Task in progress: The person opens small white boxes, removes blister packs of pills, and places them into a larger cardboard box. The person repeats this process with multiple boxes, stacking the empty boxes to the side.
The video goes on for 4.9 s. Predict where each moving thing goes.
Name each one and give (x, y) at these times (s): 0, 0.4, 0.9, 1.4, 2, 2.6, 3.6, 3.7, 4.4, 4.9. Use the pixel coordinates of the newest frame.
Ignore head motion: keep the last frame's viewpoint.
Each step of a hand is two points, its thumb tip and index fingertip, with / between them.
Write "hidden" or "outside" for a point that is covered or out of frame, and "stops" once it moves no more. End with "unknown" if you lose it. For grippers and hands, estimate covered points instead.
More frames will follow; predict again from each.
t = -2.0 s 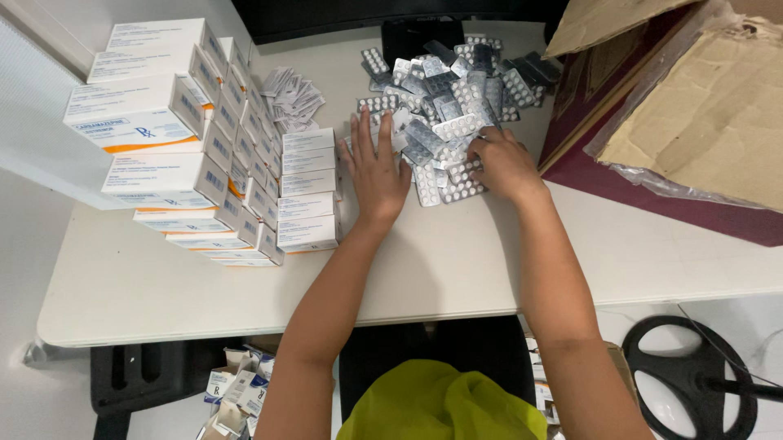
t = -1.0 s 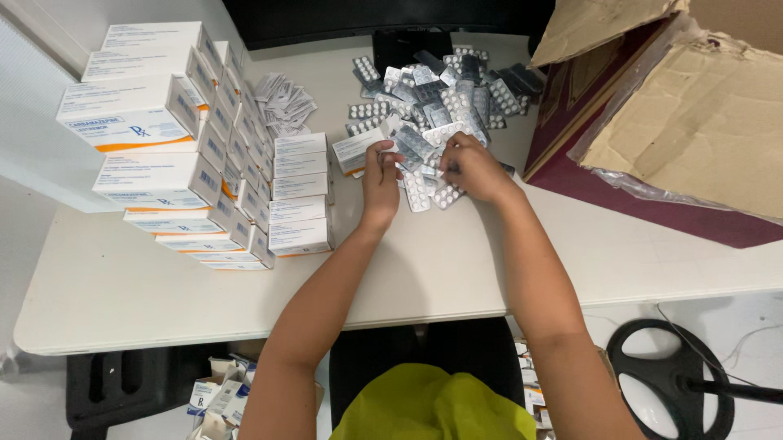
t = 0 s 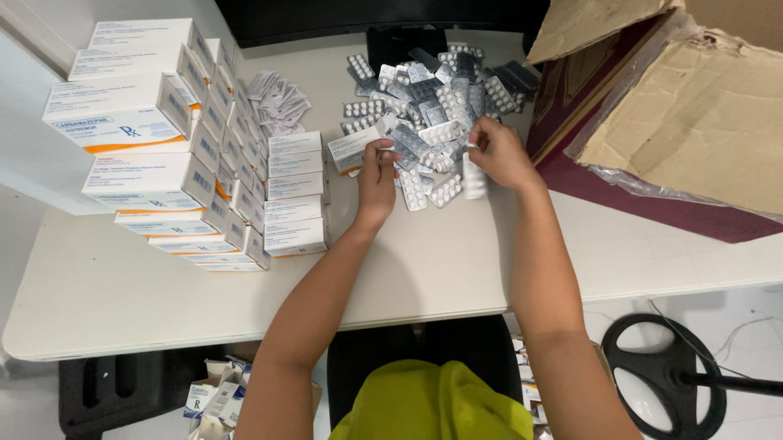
small white paper scrap: (472, 145) (474, 137) (476, 128) (470, 129) (463, 131) (447, 142) (456, 126) (553, 99) hidden hidden
left hand: (387, 155)/(392, 144) (388, 155)/(393, 146) (388, 155)/(393, 146) (389, 155)/(394, 146) (394, 157)/(398, 149) (397, 157)/(400, 151) (392, 149)/(398, 143) (395, 142)/(403, 139) (367, 126)/(391, 129) (356, 132)/(384, 145)
right hand: (471, 155)/(470, 143) (472, 150)/(469, 147) (479, 135)/(481, 135) (471, 123)/(469, 119) (466, 128)/(471, 125) (454, 134)/(448, 136) (449, 134)/(459, 125) (544, 106)/(555, 95) (483, 128)/(485, 121) (412, 208)/(423, 179)

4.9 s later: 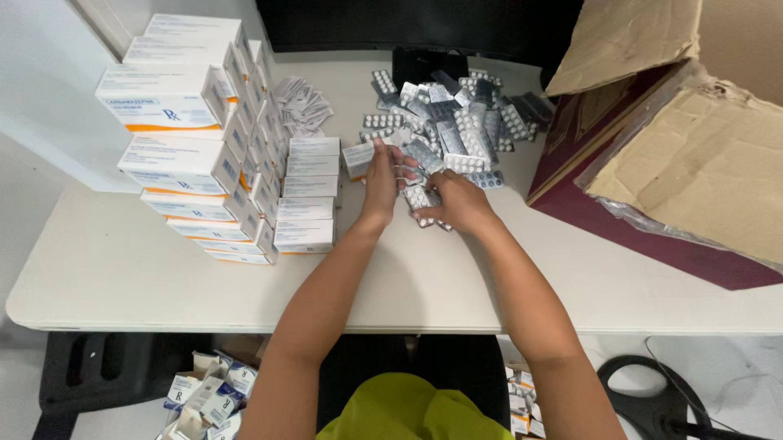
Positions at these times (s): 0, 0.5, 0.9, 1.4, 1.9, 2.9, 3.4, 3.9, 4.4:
stack of silver blister packs: (395, 166) (410, 175) (380, 163) (405, 169) (387, 167) (382, 161) (393, 165) (388, 164) (397, 170)
left hand: (374, 143)/(399, 158) (399, 156)/(403, 161) (385, 153)/(382, 144) (400, 154)/(406, 155) (399, 160)/(398, 157) (394, 154)/(389, 146) (399, 152)/(401, 148) (395, 148)/(392, 147) (411, 157)/(393, 148)
right hand: (420, 220)/(433, 193) (422, 188)/(422, 172) (424, 220)/(432, 202) (428, 178)/(427, 168) (440, 204)/(449, 191) (441, 194)/(444, 189) (414, 192)/(412, 183) (428, 187)/(424, 168) (430, 179)/(426, 173)

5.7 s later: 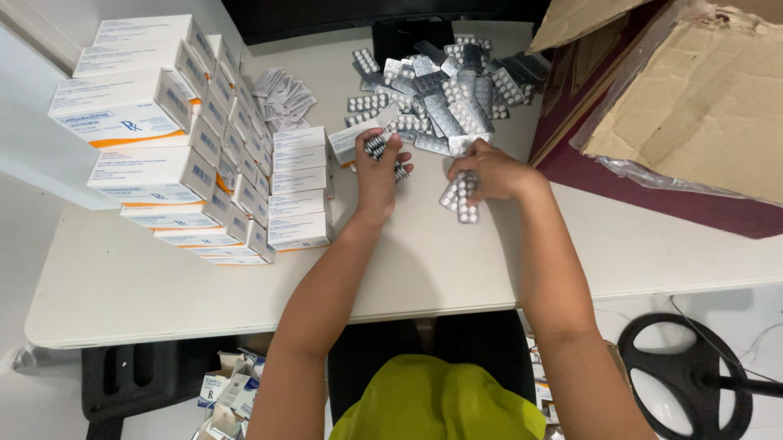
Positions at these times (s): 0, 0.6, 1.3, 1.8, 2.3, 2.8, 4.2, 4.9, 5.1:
stack of silver blister packs: (385, 155) (390, 155) (387, 154) (387, 155) (404, 158) (416, 165) (396, 155) stops
left hand: (396, 137)/(382, 134) (398, 136)/(383, 128) (393, 136)/(380, 126) (381, 135)/(373, 124) (410, 145)/(394, 134) (434, 163)/(420, 136) (412, 148)/(403, 140) (412, 147)/(390, 125) (412, 148)/(400, 127)
right hand: (471, 208)/(450, 180) (408, 168)/(415, 150) (404, 177)/(402, 138) (398, 189)/(390, 136) (421, 146)/(410, 123) (416, 207)/(407, 124) (478, 163)/(480, 155) (457, 143)/(453, 132) (428, 181)/(419, 129)

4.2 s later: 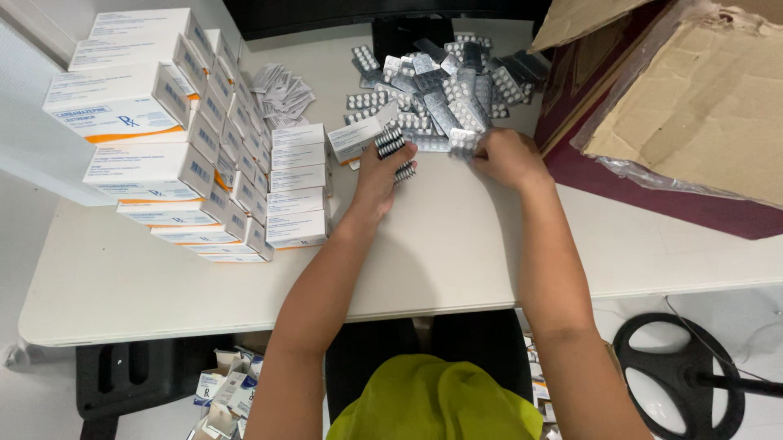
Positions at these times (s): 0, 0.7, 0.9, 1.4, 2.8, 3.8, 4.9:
left hand: (411, 146)/(402, 138) (411, 145)/(389, 123) (411, 146)/(399, 125) stops
right hand: (477, 161)/(479, 153) (456, 141)/(452, 130) (427, 179)/(418, 127) (419, 160)/(416, 144) (413, 170)/(418, 149) (412, 171)/(421, 150) (400, 186)/(418, 146)

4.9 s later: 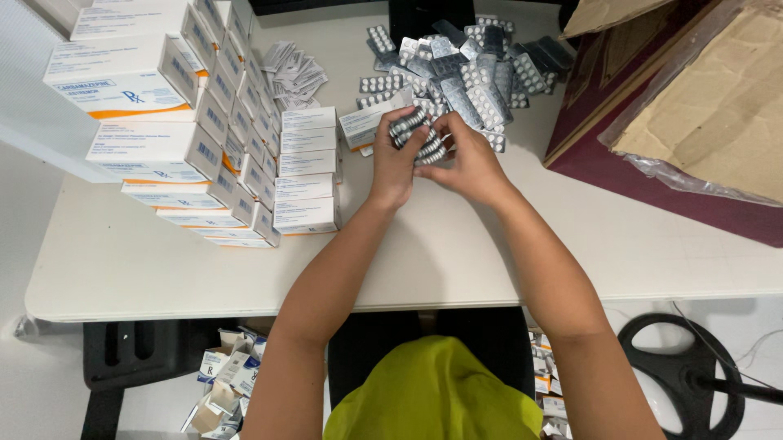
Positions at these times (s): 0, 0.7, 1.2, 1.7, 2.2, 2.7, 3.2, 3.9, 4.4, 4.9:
small white and orange medicine box: (365, 127) (365, 127) (365, 127) (376, 113) (398, 106) (399, 114) (396, 114) (399, 124) (405, 125) (432, 121)
stack of silver blister packs: (418, 136) (405, 136) (438, 118) (466, 102) (454, 115) (452, 119) (445, 118) (440, 128) (437, 130) (442, 110)
left hand: (423, 130)/(413, 112) (413, 121)/(402, 102) (422, 120)/(404, 93) (396, 127)/(390, 89) (418, 127)/(418, 86) (419, 134)/(422, 95) (417, 135)/(417, 96) (412, 145)/(417, 108) (416, 148)/(418, 112) (434, 138)/(419, 107)
right hand: (416, 175)/(437, 133) (409, 174)/(417, 126) (435, 137)/(453, 110) (480, 104)/(468, 107) (466, 116)/(453, 116) (462, 118)/(457, 113) (457, 120)/(464, 104) (457, 132)/(429, 122) (454, 135)/(429, 126) (460, 114)/(462, 90)

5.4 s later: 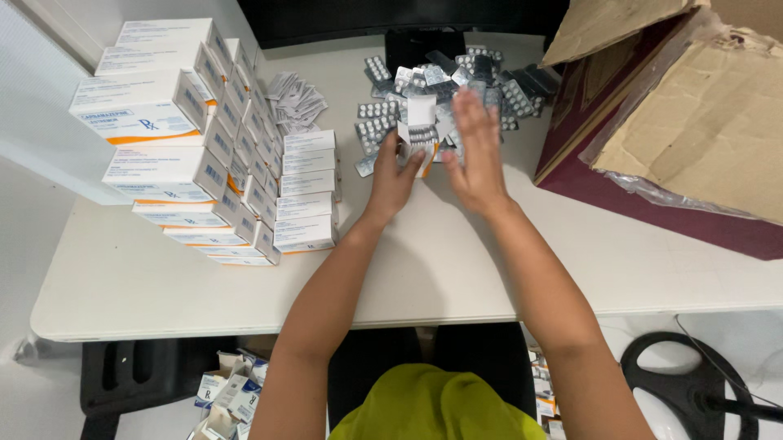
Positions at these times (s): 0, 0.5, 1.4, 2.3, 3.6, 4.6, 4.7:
small white and orange medicine box: (420, 147) (427, 153) (437, 154) (323, 132) (312, 136) stops
pile of folded white leaflets: (295, 103) (295, 103) (295, 103) (295, 103) (311, 98) (383, 143) (378, 145)
left hand: (421, 151)/(407, 127) (430, 154)/(424, 128) (431, 159)/(418, 130) (356, 145)/(351, 140) (345, 62)/(307, 53) (420, 104)/(410, 87) (434, 79)/(417, 56)
right hand: (440, 148)/(454, 97) (444, 146)/(435, 136) (438, 157)/(434, 148) (434, 171)/(431, 155) (437, 181)/(437, 159) (465, 168)/(470, 159) (470, 164)/(473, 153)

